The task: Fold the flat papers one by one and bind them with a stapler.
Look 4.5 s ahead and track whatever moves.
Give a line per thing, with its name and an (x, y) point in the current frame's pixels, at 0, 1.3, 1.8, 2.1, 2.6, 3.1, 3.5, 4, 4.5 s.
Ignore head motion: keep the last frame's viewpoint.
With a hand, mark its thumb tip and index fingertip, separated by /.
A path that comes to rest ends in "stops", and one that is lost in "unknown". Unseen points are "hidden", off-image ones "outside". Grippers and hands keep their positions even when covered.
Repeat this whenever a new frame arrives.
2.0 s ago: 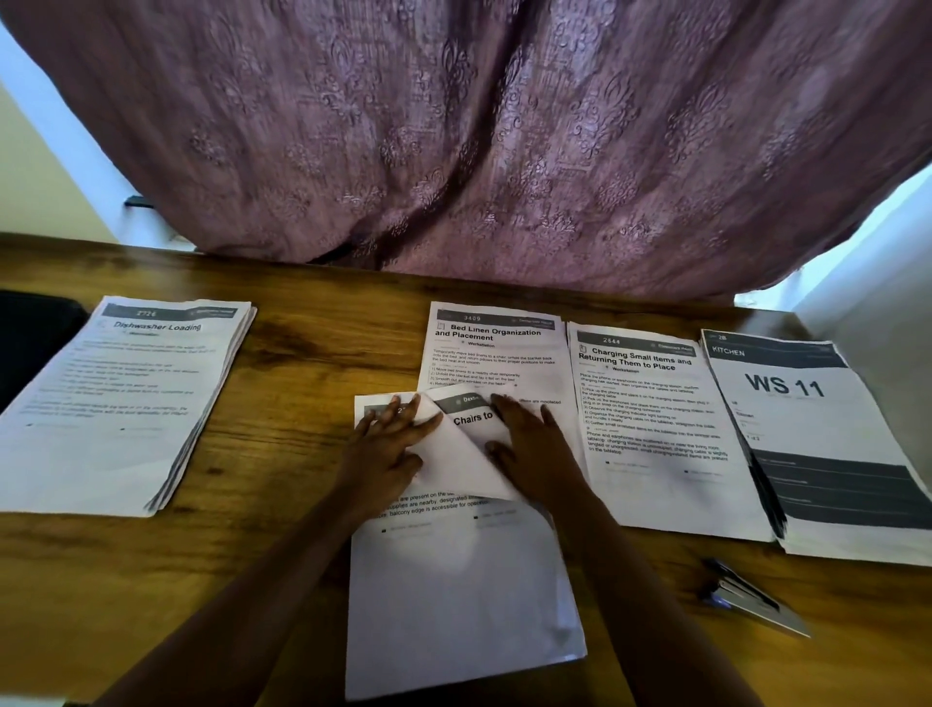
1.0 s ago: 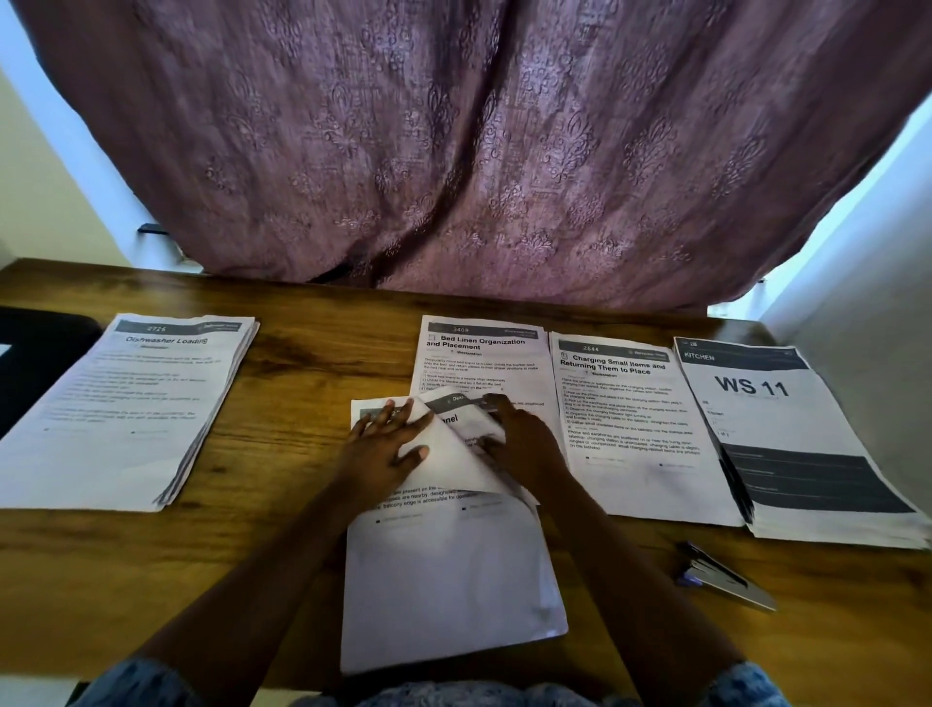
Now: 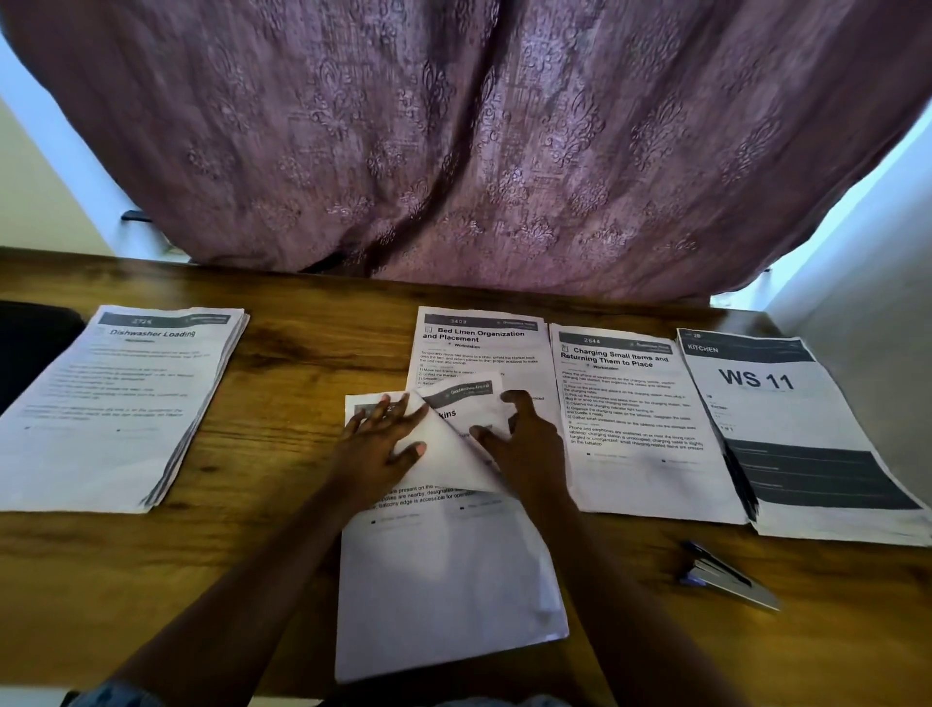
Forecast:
"Wipe Railings" paper stack: (443, 522) (460, 460) (469, 392) (483, 331) (491, 333) (513, 460) (510, 467) stops
left hand: (421, 442)/(421, 398) (411, 394)/(420, 381) (390, 384)/(388, 386) (432, 381)/(427, 403) (420, 384)/(413, 381) (411, 483)/(405, 486) (406, 501)/(404, 500) stops
right hand: (478, 421)/(505, 388) (495, 395)/(487, 378) (550, 412)/(556, 389) (531, 383)/(542, 383) (573, 369)/(588, 348) (595, 451)/(591, 425) (566, 460)/(598, 403) (519, 437)/(542, 396) (526, 423)/(555, 386)

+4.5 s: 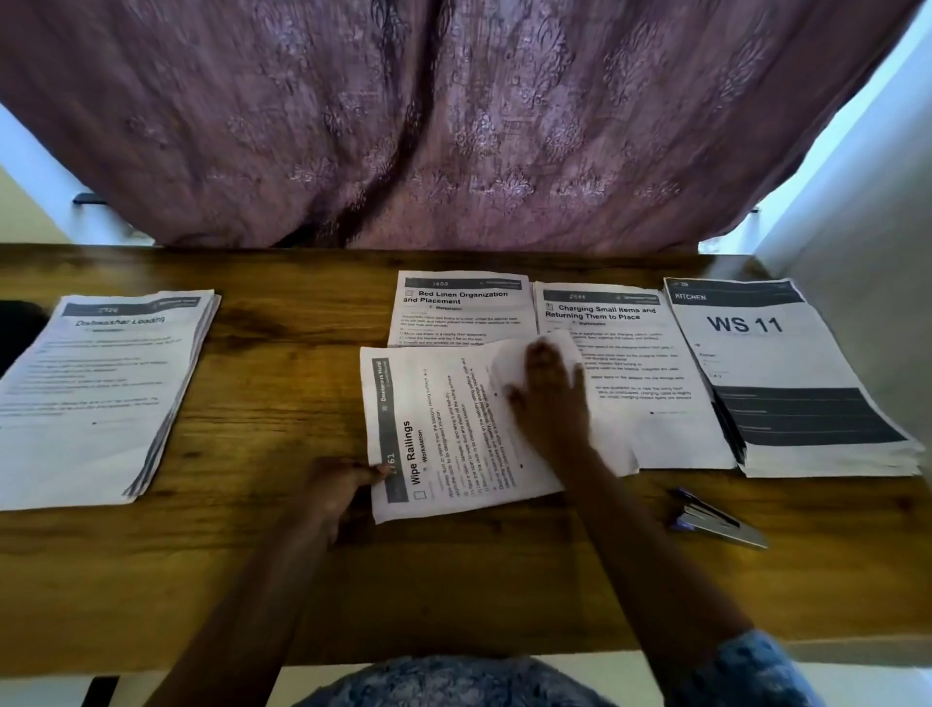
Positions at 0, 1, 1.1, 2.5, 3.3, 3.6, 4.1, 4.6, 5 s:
"Wipe Railings" paper stack: (489, 426) (487, 428) (490, 427) (445, 424) (455, 433) (462, 433) (459, 437) (448, 449) (458, 437)
metal stapler with blue tip: (717, 520) (717, 520) (717, 520) (425, 544) (435, 594) (441, 579) (438, 550) (479, 548) (579, 527)
left hand: (393, 471)/(388, 469) (390, 504)/(377, 498) (390, 505)/(379, 499) (374, 514)/(366, 510) (383, 521)/(381, 522) (384, 523)/(383, 519) (385, 525)/(374, 523) (371, 515)/(364, 514) (392, 503)/(362, 487)
right hand: (509, 384)/(538, 344) (589, 465)/(594, 417) (638, 516)/(655, 459) (426, 552)/(438, 543) (363, 461)/(395, 410) (362, 465)/(395, 406) (401, 460)/(425, 441) (485, 569)/(495, 539) (568, 555)/(575, 502)

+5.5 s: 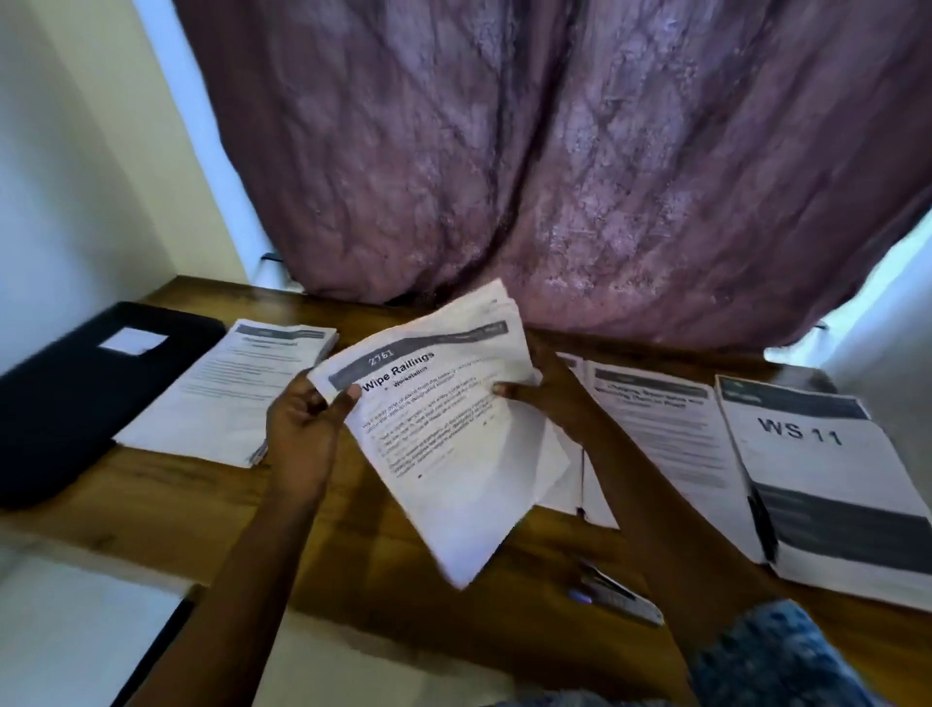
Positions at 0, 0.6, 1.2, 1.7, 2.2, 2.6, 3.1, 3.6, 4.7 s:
"Wipe Railings" paper stack: (444, 415) (288, 397) (281, 396) (277, 396) (265, 390) stops
"Bed Linen Organization" paper stack: (565, 474) (565, 474) (565, 474) (565, 474) (565, 474) (565, 474) (523, 433) (504, 331) (457, 477)
left hand: (359, 388)/(350, 366) (239, 372)/(242, 361) (241, 365)/(239, 353) (233, 369)/(233, 355) (436, 378)/(441, 354) (481, 398)/(479, 374) (485, 396)/(479, 376) (469, 309)/(464, 293) (409, 410)/(388, 391)
right hand: (490, 388)/(508, 336) (352, 366)/(349, 364) (333, 362)/(349, 359) (324, 366)/(348, 359) (492, 359)/(503, 349) (537, 358)/(564, 351) (546, 380)/(558, 373) (542, 316)/(548, 296) (505, 420)/(507, 418)

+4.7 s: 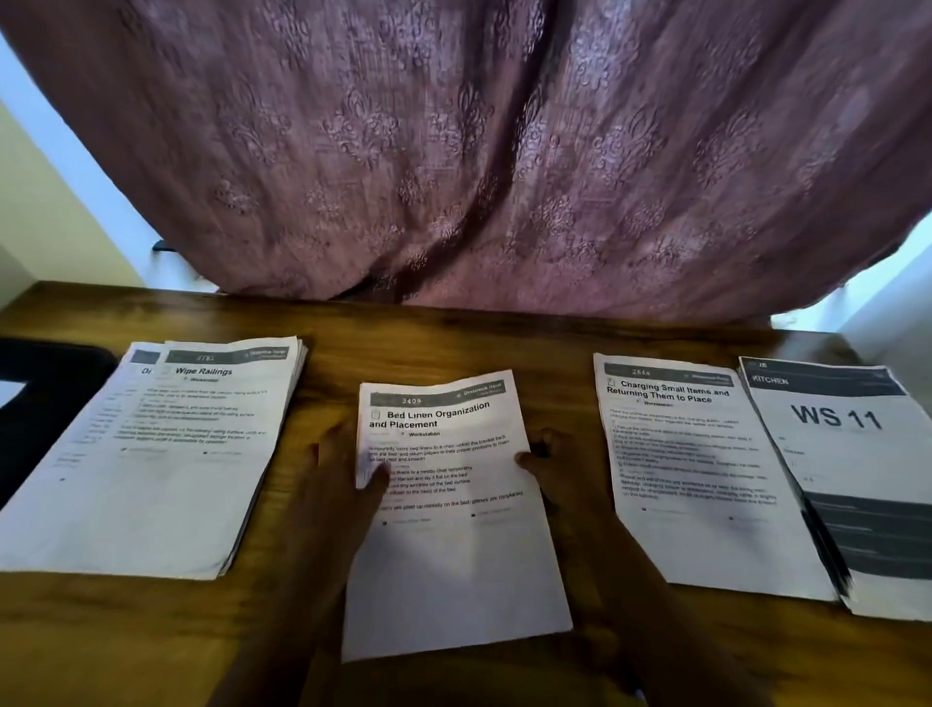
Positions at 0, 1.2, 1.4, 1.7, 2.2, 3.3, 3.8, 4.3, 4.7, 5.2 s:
"Bed Linen Organization" paper stack: (451, 507) (455, 506) (455, 506) (455, 507) (454, 507) (455, 511) (451, 486) (424, 431) (415, 440) (445, 426)
left hand: (389, 461)/(357, 435) (426, 431)/(416, 390) (414, 422)/(414, 385) (424, 438)/(429, 403) (440, 451)/(426, 399) (415, 424)/(418, 387) (403, 418)/(335, 363) (359, 377)/(351, 359) (345, 396)/(335, 381) (238, 341)/(326, 362)
right hand: (511, 452)/(513, 447) (490, 414)/(503, 366) (471, 474)/(453, 439) (470, 436)/(465, 423) (484, 401)/(508, 374) (455, 456)/(461, 397) (509, 429)/(509, 422) (502, 418)/(505, 410) (514, 443)/(523, 440) (528, 438)/(562, 409)

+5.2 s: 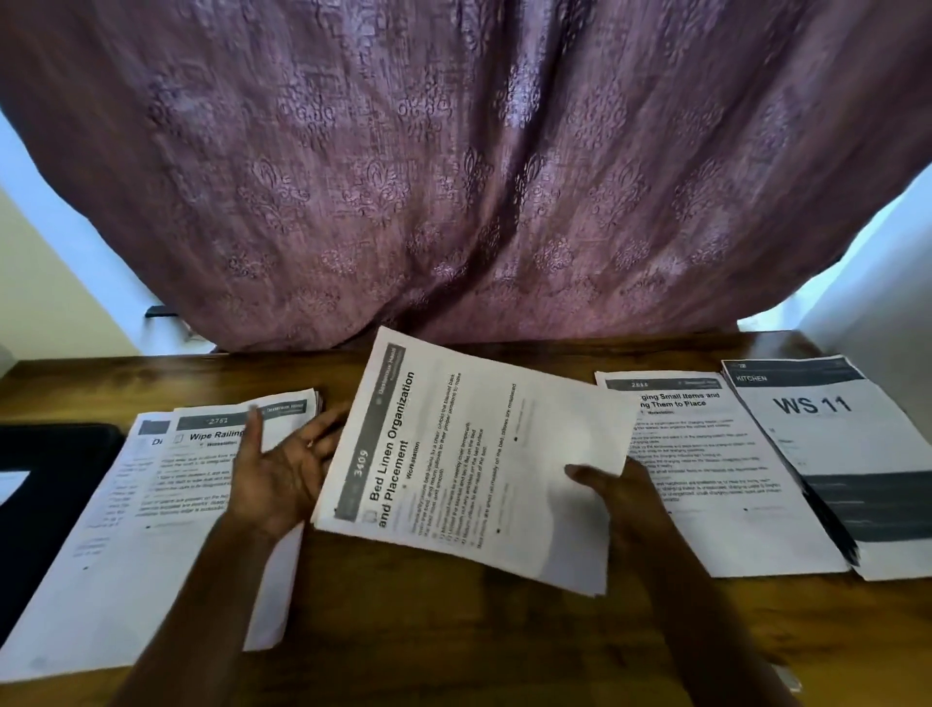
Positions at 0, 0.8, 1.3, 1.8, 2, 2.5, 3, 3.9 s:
"Bed Linen Organization" paper stack: (481, 459) (493, 407) (496, 489) (498, 490) (497, 489) (497, 490) (498, 491) (500, 515)
metal stapler with blue tip: (783, 678) (783, 678) (783, 678) (783, 678) (783, 678) (783, 678) (783, 678) (743, 706)
left hand: (279, 401)/(355, 411) (424, 472)/(413, 463) (398, 526)/(393, 521) (397, 532)/(391, 527) (395, 533)/(391, 529) (396, 532)/(388, 524) (397, 534)/(389, 526) (404, 580)/(397, 570)
right hand: (561, 461)/(585, 428) (554, 451)/(582, 434) (570, 463)/(583, 441) (421, 508)/(447, 453) (522, 493)/(555, 454) (486, 446)/(512, 410) (516, 495)/(543, 452) outside/(696, 643)

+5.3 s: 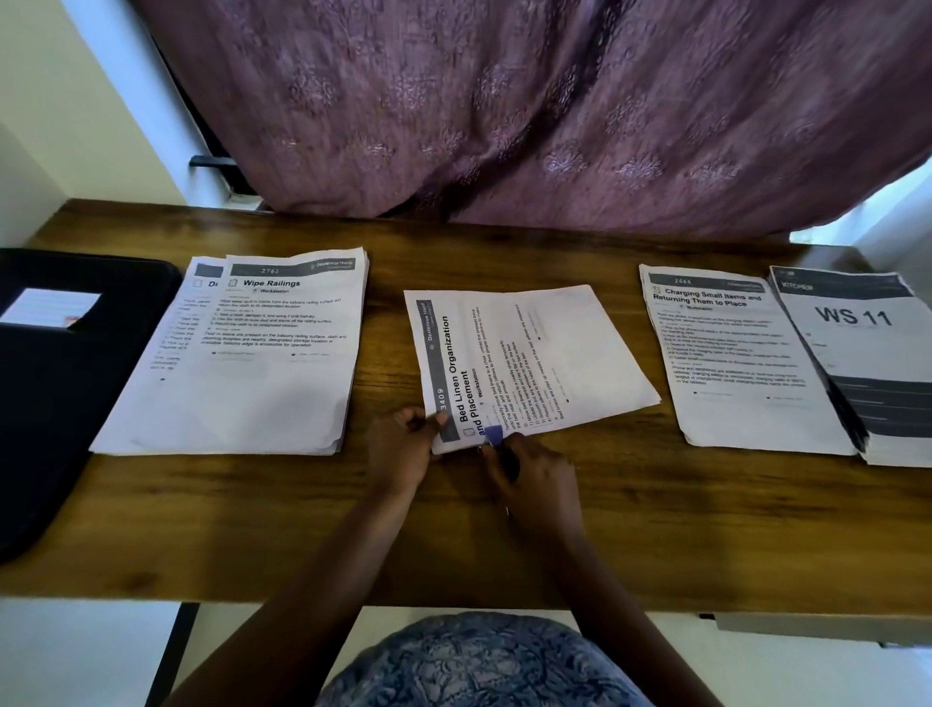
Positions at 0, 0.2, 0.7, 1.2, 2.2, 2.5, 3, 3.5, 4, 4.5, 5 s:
"Bed Linen Organization" paper stack: (524, 364) (523, 364) (524, 365) (525, 364) (515, 352) (417, 296) (334, 365) (322, 369) (289, 352) stops
metal stapler with blue tip: (499, 455) (490, 451) (491, 476) (490, 475) (549, 475) stops
left hand: (443, 411)/(437, 408) (444, 411)/(438, 411) (444, 410)/(446, 413) (443, 408)/(445, 415) (449, 383)/(431, 346) (301, 254)/(291, 218) (244, 348)/(237, 334) (231, 334)/(233, 321) (405, 279)/(396, 265) (707, 334)/(657, 300) (697, 341)/(688, 312)
right hand: (484, 442)/(498, 454) (476, 436)/(491, 450) (462, 363)/(471, 339) (445, 372)/(467, 334) (510, 383)/(526, 345) (458, 255)/(472, 217) (377, 332)/(387, 322) (361, 332)/(371, 328) (479, 297)/(498, 286) (743, 340)/(752, 337) (735, 348)/(748, 328)

